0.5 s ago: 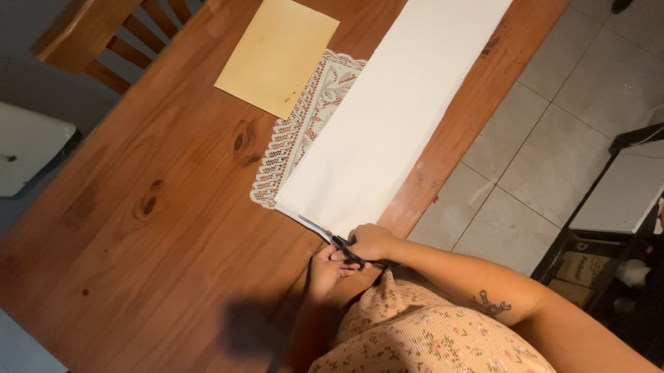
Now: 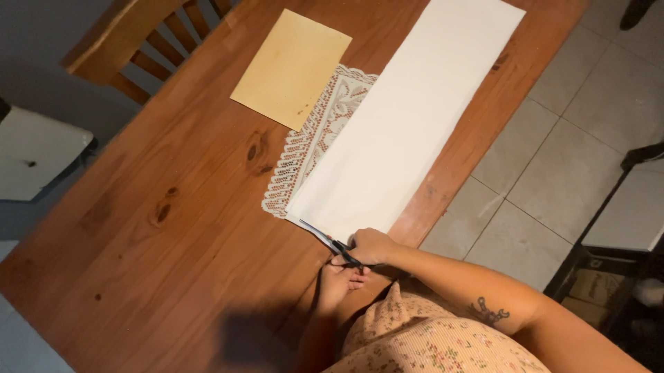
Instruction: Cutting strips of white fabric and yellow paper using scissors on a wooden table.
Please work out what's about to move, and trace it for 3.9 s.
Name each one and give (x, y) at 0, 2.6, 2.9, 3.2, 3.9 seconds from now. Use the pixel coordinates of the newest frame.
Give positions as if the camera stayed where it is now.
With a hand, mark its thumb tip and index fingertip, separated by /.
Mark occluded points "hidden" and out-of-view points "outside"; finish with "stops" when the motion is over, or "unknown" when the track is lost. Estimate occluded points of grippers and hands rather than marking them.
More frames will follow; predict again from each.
scissors with dark handles: (339, 248) (526, 60) (544, 3) outside outside
right hand: (334, 263)/(354, 263) (531, 72)/(542, 68) (553, 14)/(572, 9) (551, 3)/outside outside/(511, 5)

